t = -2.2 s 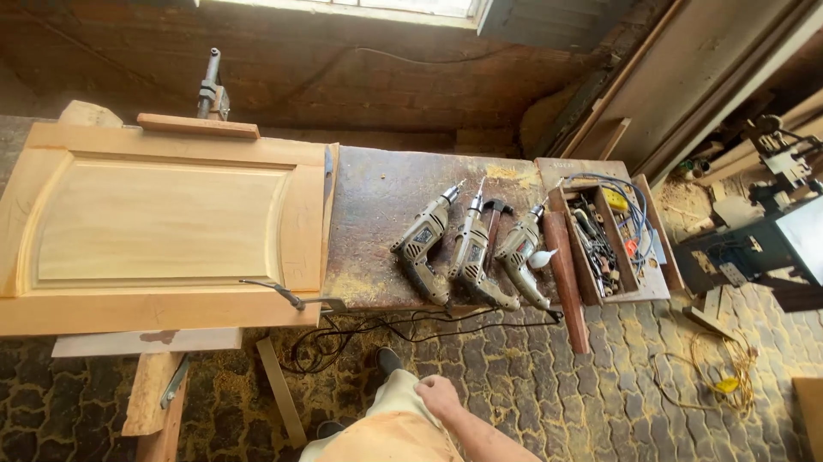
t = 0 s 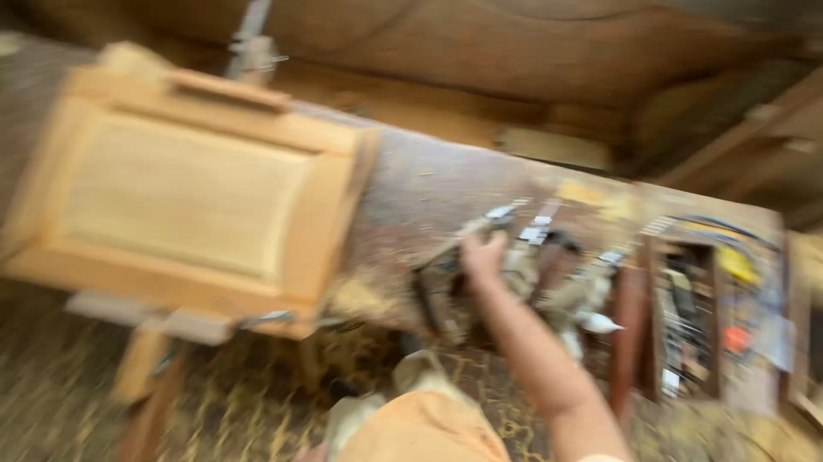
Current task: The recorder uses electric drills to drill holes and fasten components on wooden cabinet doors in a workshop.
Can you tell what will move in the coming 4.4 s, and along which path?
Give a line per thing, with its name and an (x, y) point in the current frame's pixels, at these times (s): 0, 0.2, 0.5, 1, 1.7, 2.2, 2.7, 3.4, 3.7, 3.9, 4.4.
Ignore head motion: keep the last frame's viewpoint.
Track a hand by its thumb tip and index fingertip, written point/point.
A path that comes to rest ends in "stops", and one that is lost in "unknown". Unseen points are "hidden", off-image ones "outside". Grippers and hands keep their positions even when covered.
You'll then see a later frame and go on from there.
tan electric drill with short bit: (450, 261) (461, 263) (449, 273) (334, 392) outside outside outside stops
right hand: (467, 230)/(493, 230) (476, 211)/(488, 225) (472, 222)/(473, 225) (374, 348)/(377, 351) (233, 412)/(238, 418) (259, 392)/(270, 396) (271, 387)/(277, 393) stops

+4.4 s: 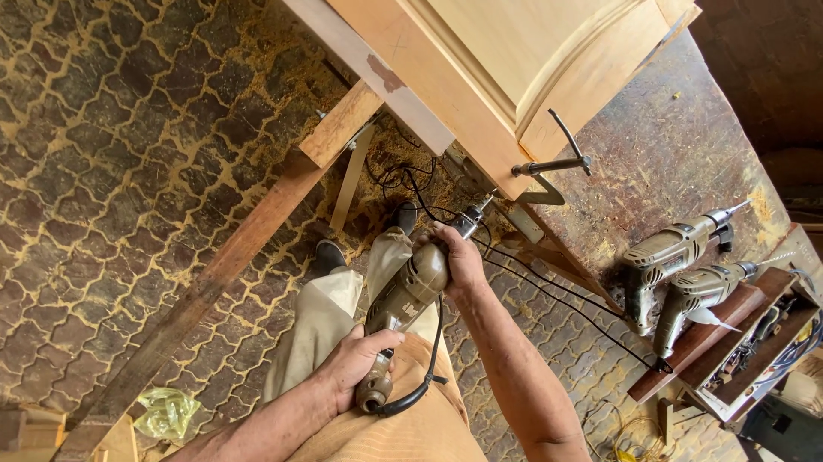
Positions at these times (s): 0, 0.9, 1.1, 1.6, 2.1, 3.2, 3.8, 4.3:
right hand: (440, 226)/(434, 230) (441, 224)/(432, 229) (442, 221)/(434, 226) (434, 227)/(426, 230) (433, 232)/(425, 235) (437, 232)/(430, 233) (437, 231)/(430, 231) (440, 248)/(426, 245)

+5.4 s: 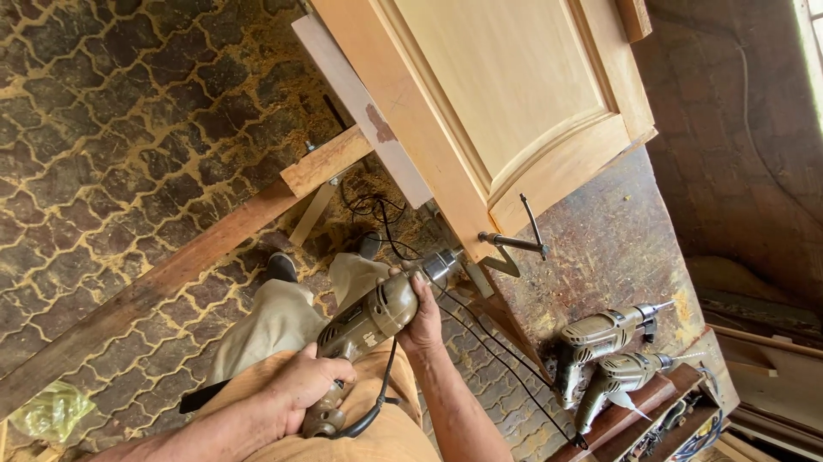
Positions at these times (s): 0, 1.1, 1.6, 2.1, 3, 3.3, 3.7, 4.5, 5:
tan electric drill with short bit: (372, 320) (381, 294) (383, 292) (381, 283) (385, 281) (385, 280) (383, 282) (384, 284) (391, 282)
left hand: (351, 375)/(345, 354) (350, 337)/(338, 333) (352, 330)/(338, 328) (336, 330)/(331, 340) (341, 323)/(335, 331) (342, 322)/(334, 332) (346, 327)/(341, 329) (340, 331)/(336, 333) (351, 322)/(343, 328)
right hand: (417, 276)/(405, 265) (412, 270)/(416, 254) (415, 268)/(415, 251) (358, 301)/(354, 289) (362, 296)/(363, 283) (361, 299)/(360, 284) (360, 302)/(357, 286) (363, 301)/(363, 286) (367, 298)/(365, 283)

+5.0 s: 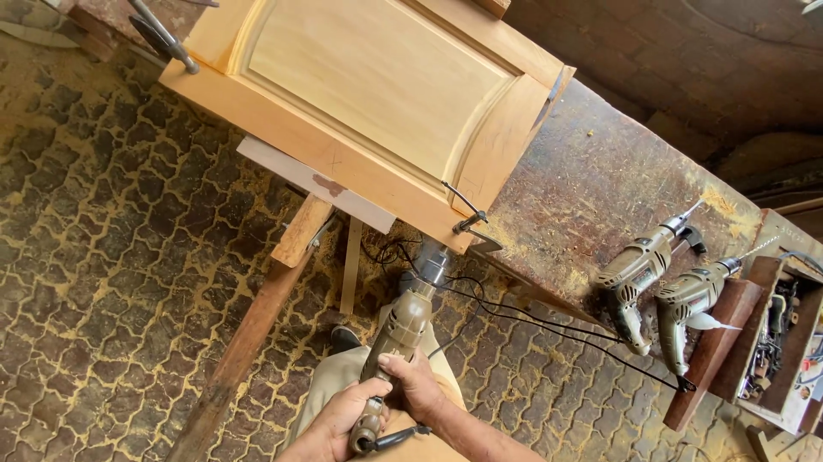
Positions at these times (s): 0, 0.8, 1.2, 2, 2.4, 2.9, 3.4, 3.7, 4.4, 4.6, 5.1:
left hand: (386, 382)/(385, 389) (384, 390)/(382, 395) (383, 385)/(380, 389) (388, 374)/(390, 381) (386, 384)/(380, 385) (386, 383)/(384, 388) (383, 377)/(384, 382) (385, 371)/(387, 385) (385, 382)/(385, 390) (386, 380)/(387, 391) (378, 398)/(379, 408)
right hand: (384, 357)/(383, 343) (383, 360)/(384, 344) (383, 356)/(384, 338) (385, 352)/(384, 334) (386, 354)/(388, 339) (386, 356)/(389, 338) (384, 355)/(387, 337) (387, 346)/(389, 330) (387, 353)/(390, 337) (389, 355)/(391, 337) (376, 380)/(376, 365)

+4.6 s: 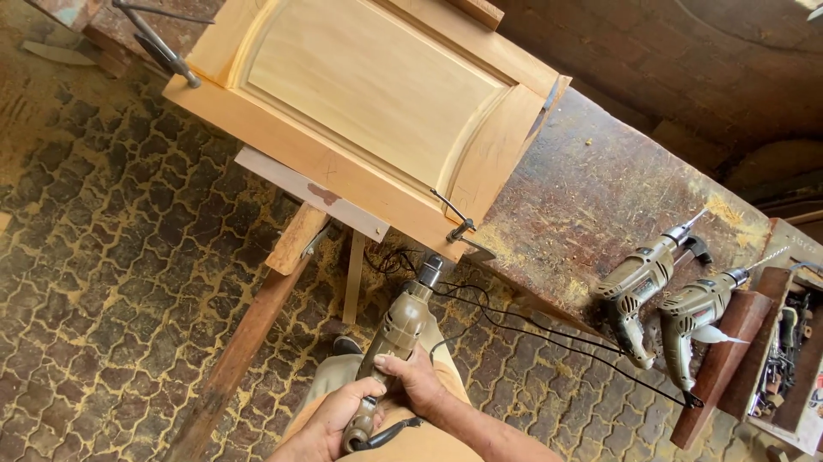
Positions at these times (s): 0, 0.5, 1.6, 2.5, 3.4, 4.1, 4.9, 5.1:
tan electric drill with short bit: (401, 329) (386, 364) (578, 342) (585, 198) (557, 186) stops
tan electric drill with long bit: (693, 304) (693, 304) (693, 304) (644, 311) (589, 397) (366, 381) (368, 383) (376, 379)
left hand: (380, 387)/(380, 397) (372, 405)/(373, 415) (455, 355)/(452, 353) (514, 277)/(480, 261) (473, 418)/(472, 364) (348, 417)/(349, 398) (351, 433)/(355, 428) (364, 423)/(367, 426)
right hand: (382, 360)/(385, 343) (368, 386)/(370, 371) (501, 335)/(496, 321) (657, 283)/(665, 300) (662, 375)/(646, 372) (392, 327)/(389, 331) (380, 324)/(379, 329) (387, 315)/(389, 320)

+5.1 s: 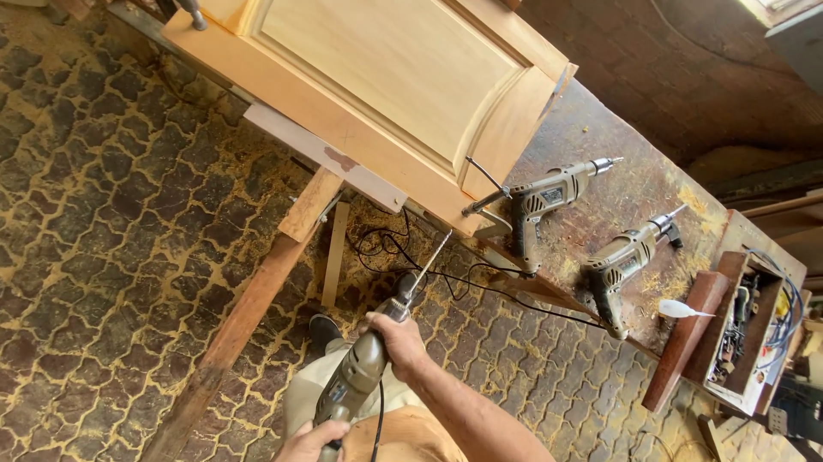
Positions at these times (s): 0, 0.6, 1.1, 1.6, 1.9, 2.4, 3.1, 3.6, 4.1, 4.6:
tan electric drill with long bit: (355, 377) (374, 367) (378, 367) (384, 364) (384, 362) (388, 354) (373, 370) (377, 364) (389, 356) (392, 351)
left hand: (341, 422)/(342, 424) (361, 410)/(359, 408) (365, 417)/(363, 412) (370, 418)/(366, 416) (371, 417)/(367, 415) (374, 404)/(367, 400) (361, 417)/(355, 414) (371, 404)/(366, 403) (381, 404)/(373, 399) (384, 401)/(376, 395)
right hand: (371, 314)/(372, 318) (384, 306)/(384, 309) (387, 311)/(386, 311) (389, 311)/(388, 310) (389, 310)/(388, 308) (388, 300)/(389, 301) (379, 311)/(380, 311) (387, 303)/(386, 304) (392, 301)/(392, 302) (395, 298)/(395, 300)

